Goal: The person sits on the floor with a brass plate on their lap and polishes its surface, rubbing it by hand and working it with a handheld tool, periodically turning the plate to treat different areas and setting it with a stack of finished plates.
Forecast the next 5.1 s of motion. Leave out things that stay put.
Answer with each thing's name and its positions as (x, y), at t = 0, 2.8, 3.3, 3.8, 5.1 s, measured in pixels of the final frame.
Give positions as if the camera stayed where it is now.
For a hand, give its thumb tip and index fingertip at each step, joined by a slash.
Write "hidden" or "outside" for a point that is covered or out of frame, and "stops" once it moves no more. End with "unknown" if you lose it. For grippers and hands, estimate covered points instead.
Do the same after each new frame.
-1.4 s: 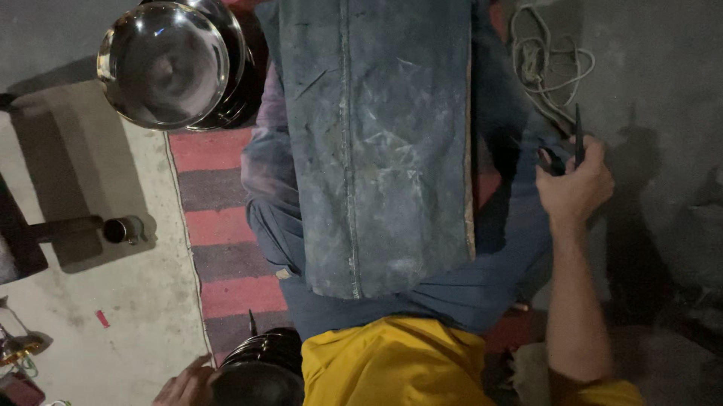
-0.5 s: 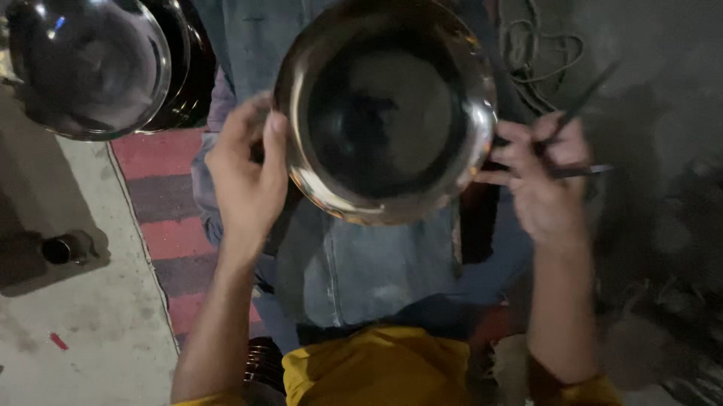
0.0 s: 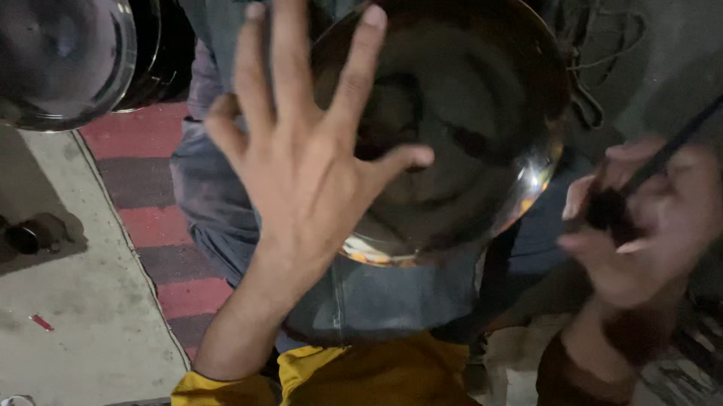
shiny brass plate: (432, 124) (413, 137) (414, 135) (413, 127) (395, 140)
metal divider compass: (633, 192) hidden hidden hidden (474, 191)
left hand: (415, 153)/(373, 13) (292, 190)/(275, 206) (293, 211)/(282, 234) (374, 19)/outside (264, 201)/(254, 170)
right hand: (564, 228)/(627, 152) (420, 152)/(350, 70) (424, 164)/(371, 54) (424, 166)/(392, 54) (447, 206)/(517, 80)

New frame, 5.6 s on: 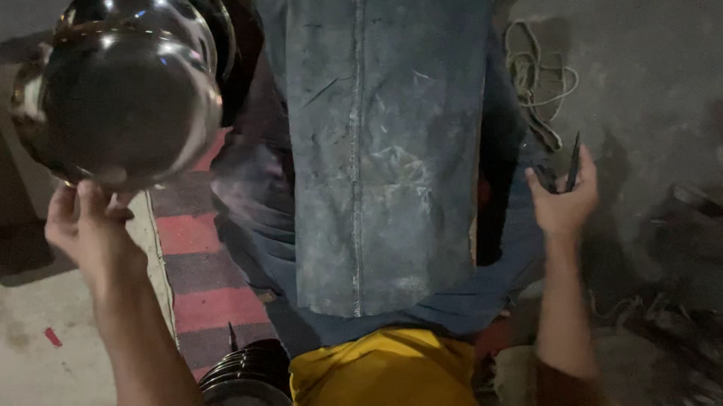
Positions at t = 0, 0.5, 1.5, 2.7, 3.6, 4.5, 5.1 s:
shiny brass plate: (116, 107) (155, 51) stops
shiny brass plate: (245, 397) (245, 397) outside (426, 108) stops
metal divider compass: (565, 176) (540, 175) (548, 176) (587, 139) (495, 160) (489, 157) (484, 148)
left hand: (85, 172)/(84, 166) (131, 126)/(110, 125) (186, 393)/(176, 380) (420, 149)/(390, 55) (426, 132)/(342, 64) (423, 133)/(344, 56) (420, 137)/(338, 64)
right hand: (523, 153)/(588, 118) (504, 162)/(556, 118) (516, 158)/(578, 130) (518, 152)/(584, 118) (476, 189)/(504, 116) (475, 187)/(497, 109) (457, 173)/(487, 97)

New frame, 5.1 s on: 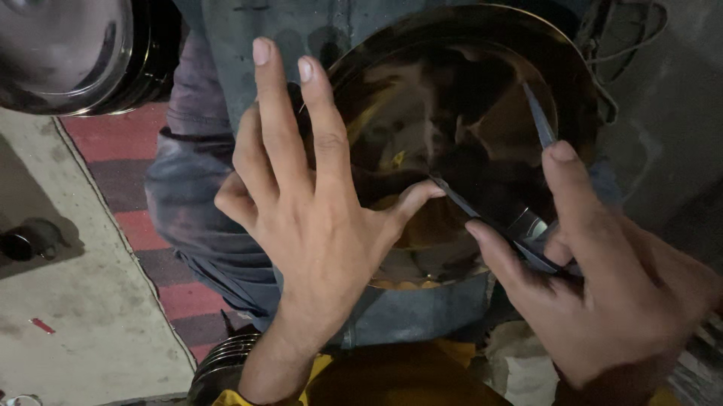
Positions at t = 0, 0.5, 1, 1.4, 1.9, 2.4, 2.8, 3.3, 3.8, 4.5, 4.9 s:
shiny brass plate: (450, 144) (435, 162) (412, 184) (415, 172) (421, 173) (412, 171) (411, 180) (426, 180) (420, 171) outside outside
metal divider compass: (533, 230) (441, 153) hidden hidden hidden hidden hidden hidden hidden (584, 178) (578, 170)
left hand: (434, 181)/(301, 80) (361, 67)/(329, 66) (364, 62)/(339, 53) (288, 202)/(273, 212) (282, 164)/(270, 186) (367, 35)/(331, 56) (289, 210)/(271, 188) (306, 160)/(276, 187) (294, 191)/(293, 179) outside (31, 191)/outside
right hand: (484, 243)/(555, 154) (484, 209)/(460, 104) (385, 173)/(351, 149) (439, 138)/(352, 91) (438, 178)/(370, 78) (432, 184)/(376, 80) (431, 191)/(395, 69) (433, 199)/(428, 62) (441, 202)/(516, 72) (557, 172)/(632, 112) (552, 168)/(622, 112)

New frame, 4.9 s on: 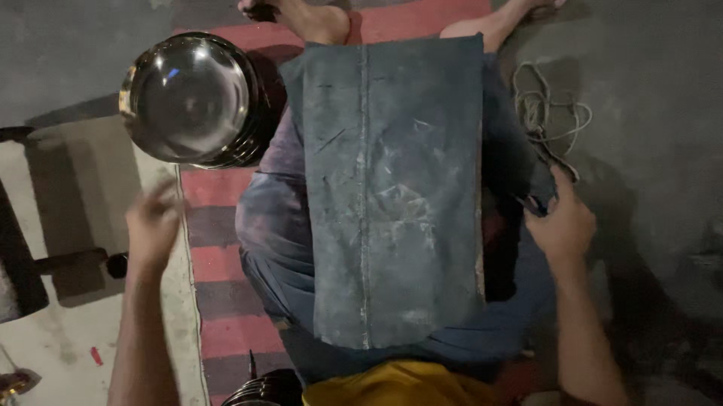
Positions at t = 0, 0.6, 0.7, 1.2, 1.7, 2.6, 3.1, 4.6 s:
shiny brass plate: hidden outside outside (214, 271) (424, 156) (437, 156) (439, 155) (433, 153)
metal divider compass: (540, 196) (543, 199) (542, 200) (550, 218) (544, 177) (502, 200) (494, 192) (478, 198)
left hand: (183, 192)/(176, 160) (239, 398)/(235, 380) (231, 393)/(227, 379) (107, 326)/(91, 305) (352, 197)/(322, 173) (427, 195)/(355, 112) (428, 188)/(356, 110) (418, 189)/(355, 108)
right hand: (521, 197)/(556, 153) (530, 204)/(559, 160) (531, 205)/(561, 161) (514, 209)/(535, 203) (501, 184)/(538, 177) (471, 215)/(507, 148) (470, 215)/(500, 139) (457, 215)/(480, 144)

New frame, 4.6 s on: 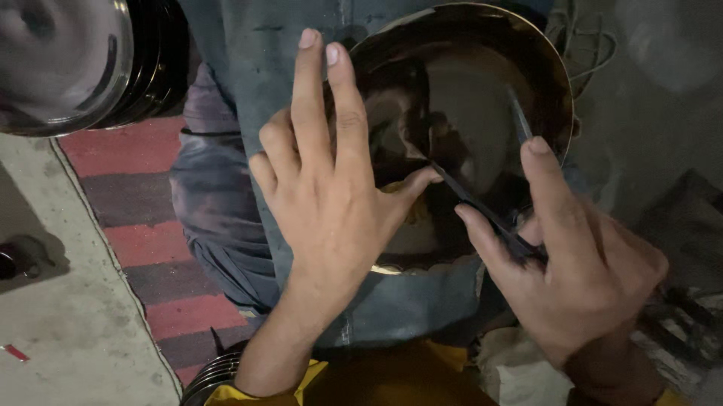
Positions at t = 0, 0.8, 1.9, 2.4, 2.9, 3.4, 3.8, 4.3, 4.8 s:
shiny brass plate: (446, 138) (445, 139) (431, 150) (424, 143) (423, 143) (422, 144) (422, 151) (410, 159) (419, 169)
metal divider compass: (511, 221) (498, 205) hidden hidden hidden hidden hidden hidden hidden
left hand: (415, 178)/(330, 68) (423, 169)/(327, 62) (330, 85)/(309, 95) (326, 223)/(310, 243) (318, 91)/(293, 119) (398, 23)/(366, 23) (327, 220)/(312, 241) (375, 43)/(344, 41) (342, 227)/(315, 245)
right hand: (471, 229)/(531, 148) (464, 220)/(519, 133) (448, 129)/(379, 64) (446, 151)/(388, 43) (437, 153)/(405, 36) (438, 156)/(415, 47) (447, 161)/(446, 41) (433, 172)/(451, 56) (440, 181)/(499, 80)

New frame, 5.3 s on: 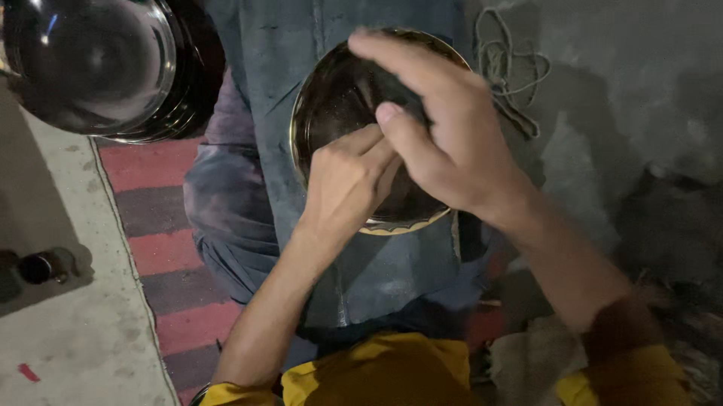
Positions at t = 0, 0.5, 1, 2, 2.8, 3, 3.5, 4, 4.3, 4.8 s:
shiny brass plate: (386, 131) (386, 131) (386, 131) (386, 131) (273, 120) (96, 82) (70, 66) stops
shiny brass plate: hidden hidden hidden outside outside outside outside outside outside (214, 257)
metal divider compass: hidden hidden hidden (460, 219) (514, 173) (513, 162) (527, 165) (541, 161) (544, 165) (527, 191)
left hand: (400, 153)/(399, 138) (401, 150)/(399, 136) (401, 150)/(399, 139) (394, 222)/(404, 200) (141, 143)/(130, 121) (19, 141)/(34, 137) (153, 262)/(133, 235) (204, 401)/(182, 389) outside (81, 302)/(83, 279)
right hand: (392, 106)/(372, 46) (496, 214)/(495, 198) (541, 199)/(570, 167) (526, 214)/(506, 188) (530, 133)/(521, 153) (523, 127)/(515, 143) (548, 133)/(520, 144) (534, 146)/(533, 155) (541, 148)/(538, 144) (485, 180)/(512, 195)

